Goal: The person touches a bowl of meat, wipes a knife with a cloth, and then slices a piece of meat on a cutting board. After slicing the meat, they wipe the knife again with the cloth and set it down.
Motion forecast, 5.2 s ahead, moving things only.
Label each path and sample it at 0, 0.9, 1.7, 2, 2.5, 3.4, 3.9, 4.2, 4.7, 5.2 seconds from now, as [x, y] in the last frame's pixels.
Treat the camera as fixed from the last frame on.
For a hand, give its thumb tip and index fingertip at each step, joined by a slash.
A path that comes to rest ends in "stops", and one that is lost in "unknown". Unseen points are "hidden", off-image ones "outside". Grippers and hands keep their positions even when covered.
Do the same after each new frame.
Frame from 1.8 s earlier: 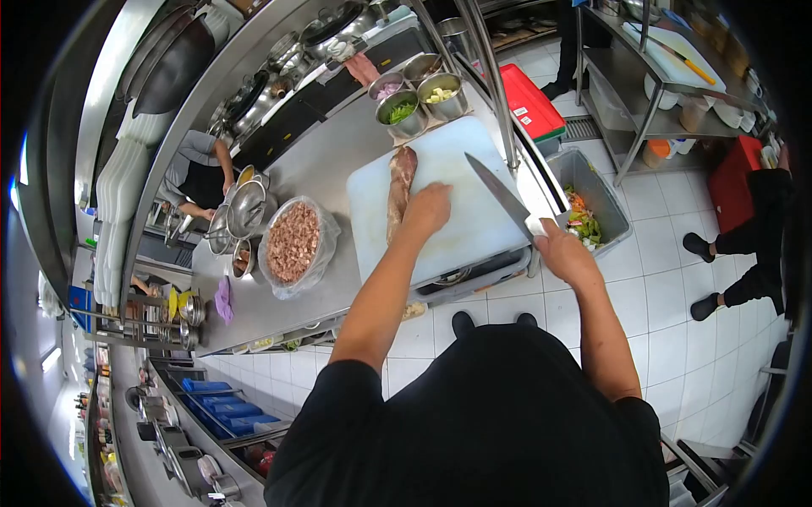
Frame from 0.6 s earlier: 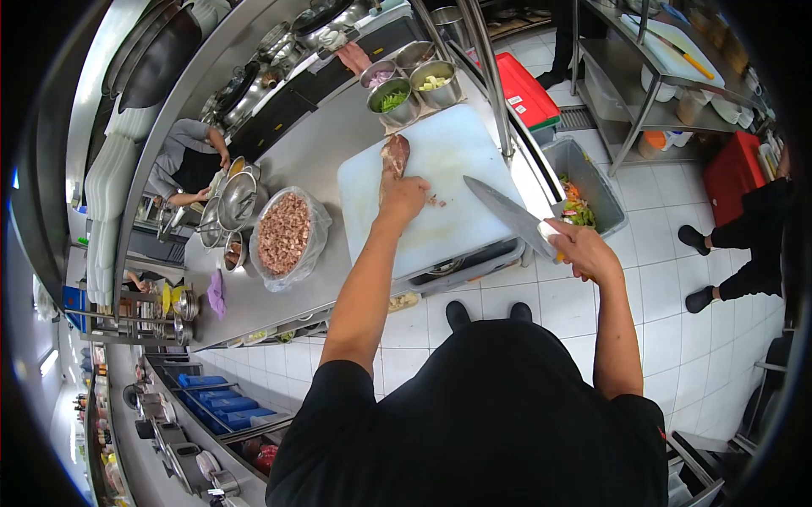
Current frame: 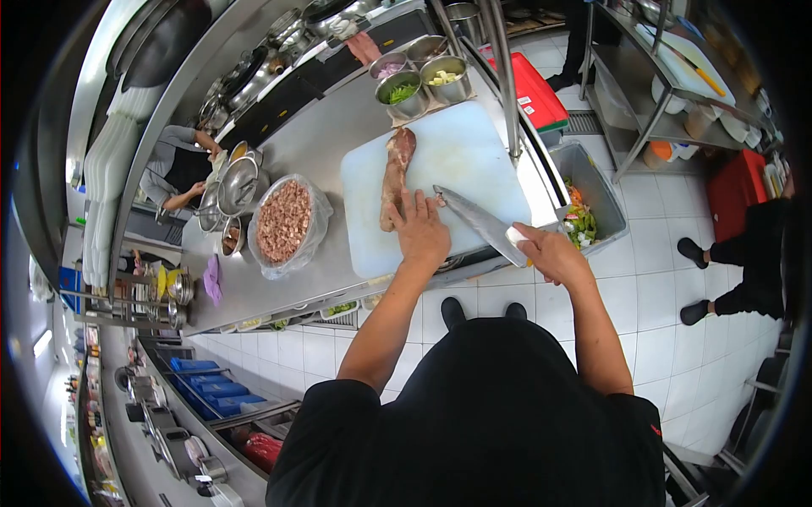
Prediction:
chef's knife with orange handle: [501, 238] [338, 233] [479, 191] [470, 192] [483, 191] [502, 205] [495, 183] [503, 192] [499, 191] [491, 196]
small white folded cloth: [515, 237] [347, 225] [492, 213] [483, 215] [495, 214] [521, 221] [517, 194] [518, 201] [511, 199] [501, 203]
left hand: [436, 222]/[425, 198] [310, 229]/[292, 211] [285, 212]/[287, 213] [288, 213]/[289, 212] [256, 200]/[262, 197] [563, 136]/[572, 129] [502, 190]/[510, 180] [503, 194]/[511, 188] [502, 195]/[508, 191] [494, 203]/[502, 199]
right hand: [524, 242]/[519, 227] [348, 233]/[352, 216] [488, 222]/[502, 214] [475, 226]/[493, 219] [492, 225]/[507, 210] [524, 237]/[531, 223] [527, 222]/[527, 184] [536, 230]/[543, 186] [509, 216]/[523, 196] [502, 217]/[519, 214]

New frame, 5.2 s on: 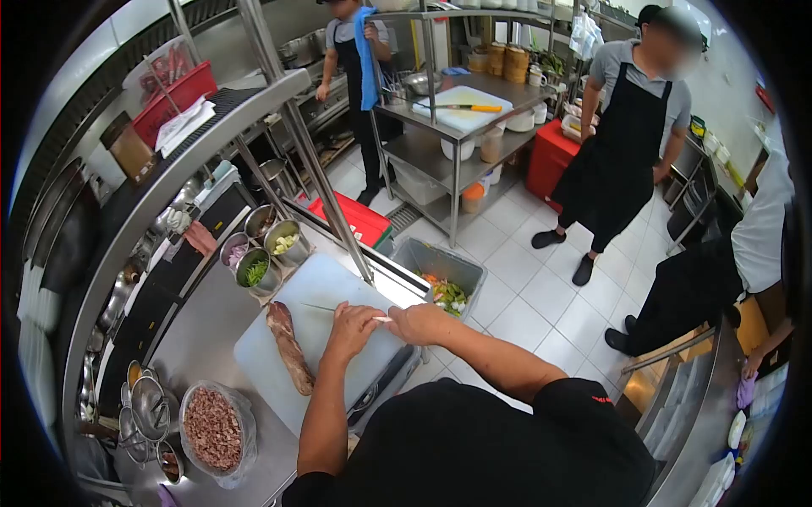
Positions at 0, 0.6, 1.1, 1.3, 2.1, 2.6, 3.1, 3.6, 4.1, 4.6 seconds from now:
left hand: [376, 323]/[381, 316] [358, 327]/[363, 316] [362, 325]/[359, 321] stops
right hand: [389, 328]/[399, 318] [368, 340]/[373, 316] [467, 286]/[466, 275] [582, 245]/[583, 241] unknown

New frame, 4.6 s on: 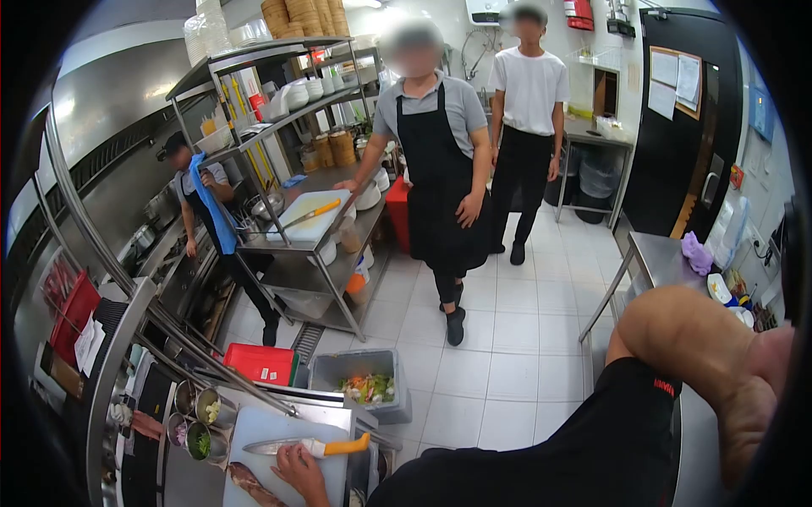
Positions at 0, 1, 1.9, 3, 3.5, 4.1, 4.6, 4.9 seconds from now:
left hand: [303, 450]/[300, 447] [304, 453]/[302, 450] [304, 452]/[299, 448] [299, 490]/[293, 482] [296, 443]/[294, 436] [287, 404]/[284, 405] [295, 380]/[292, 363] [285, 431]/[286, 424]

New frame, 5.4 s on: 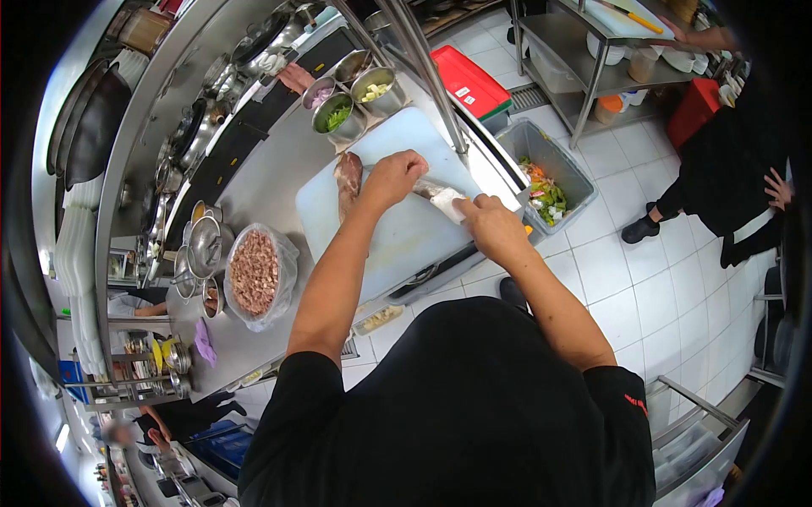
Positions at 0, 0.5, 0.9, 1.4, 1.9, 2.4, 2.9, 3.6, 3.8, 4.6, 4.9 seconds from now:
chef's knife with orange handle: [433, 193] [434, 194] [432, 196] [437, 192] [437, 192] [437, 192] [437, 192] [435, 182] [428, 211] [411, 210] [418, 173]
long piece of meat: [348, 193] [348, 193] [348, 193] [348, 193] [348, 193] [348, 193] [348, 201] [338, 243] [337, 238] [340, 230] [348, 231]
small white folded cloth: [448, 203] [447, 203] [445, 202] [443, 202] [440, 203] [440, 203] [440, 203] [439, 197] [434, 225] [414, 225] [419, 190]
left hand: [425, 174]/[424, 170] [424, 159]/[422, 154] [431, 175]/[433, 176] [468, 185]/[464, 166] [326, 252]/[324, 240] [332, 250]/[327, 242] [365, 212]/[332, 191] [347, 262]/[328, 230] [347, 256]/[331, 225] [349, 251]/[339, 220] [351, 253]/[338, 221]
right hand: [476, 222]/[461, 206] [477, 222]/[462, 206] [460, 198]/[455, 168] [489, 177]/[485, 173] [572, 122]/[573, 119] [550, 121]/[549, 116] [484, 157]/[487, 153] [447, 208]/[444, 189] [441, 243]/[434, 212] [423, 242]/[420, 214] [426, 209]/[423, 178]

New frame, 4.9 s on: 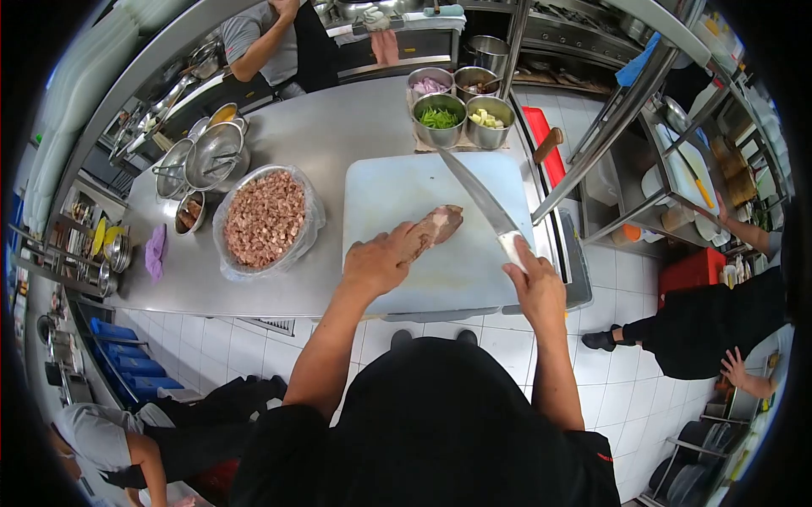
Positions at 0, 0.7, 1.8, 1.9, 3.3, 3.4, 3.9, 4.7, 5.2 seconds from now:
chef's knife with orange handle: [502, 226] [533, 311] [540, 306] [544, 298] [541, 292] [539, 292] [522, 247] [511, 250] [511, 250]
long piece of meat: [412, 241] [394, 239] stops
small white folded cloth: [511, 247] [544, 335] [553, 325] [558, 317] [546, 310] [544, 310] [526, 264] [512, 263] [512, 263]
left hand: [404, 264]/[406, 224] [447, 161]/[448, 158] [448, 194]/[449, 182] [412, 203]/[412, 194] [581, 232]/[583, 221] [546, 224]/[547, 214] [486, 310]/[501, 276] stops
right hand: [509, 268]/[520, 240] [549, 349]/[549, 343] [557, 334]/[560, 332] [560, 327]/[562, 322] [549, 326]/[556, 325] [548, 326]/[556, 326] [528, 281]/[540, 268] [601, 244]/[602, 247] [581, 272]/[584, 274]

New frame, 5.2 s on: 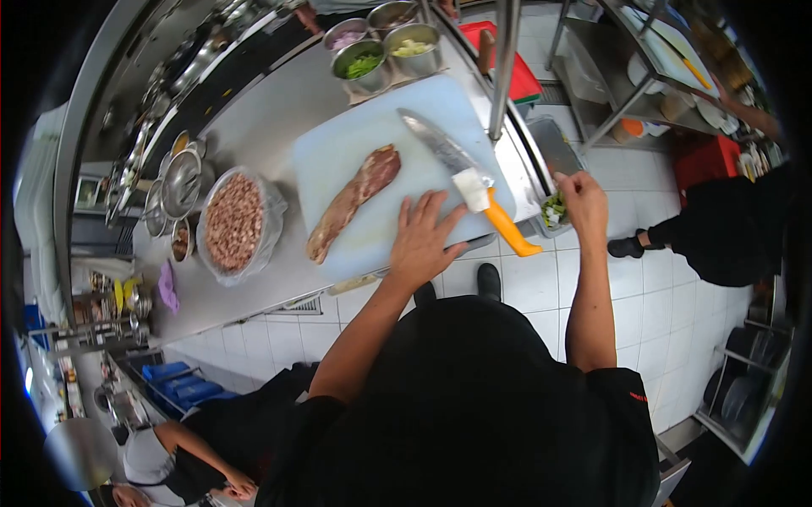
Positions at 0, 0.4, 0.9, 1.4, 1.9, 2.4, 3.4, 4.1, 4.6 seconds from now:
small white folded cloth: [473, 189] [473, 189] [469, 202] [463, 204] [478, 190] [497, 180] [485, 182] stops
left hand: [464, 246]/[463, 207] [461, 246]/[457, 210] [450, 198]/[462, 175] [445, 197]/[451, 188] [473, 166]/[479, 157] [477, 174]/[482, 169] [381, 193]/[373, 175] [236, 204]/[234, 191] [358, 210]/[349, 174]
right hand: [561, 180]/[567, 182] [484, 220]/[494, 174] [502, 223]/[501, 172] [490, 228]/[488, 178] [506, 222]/[496, 188] [518, 203]/[509, 168] [481, 188]/[496, 187] stops

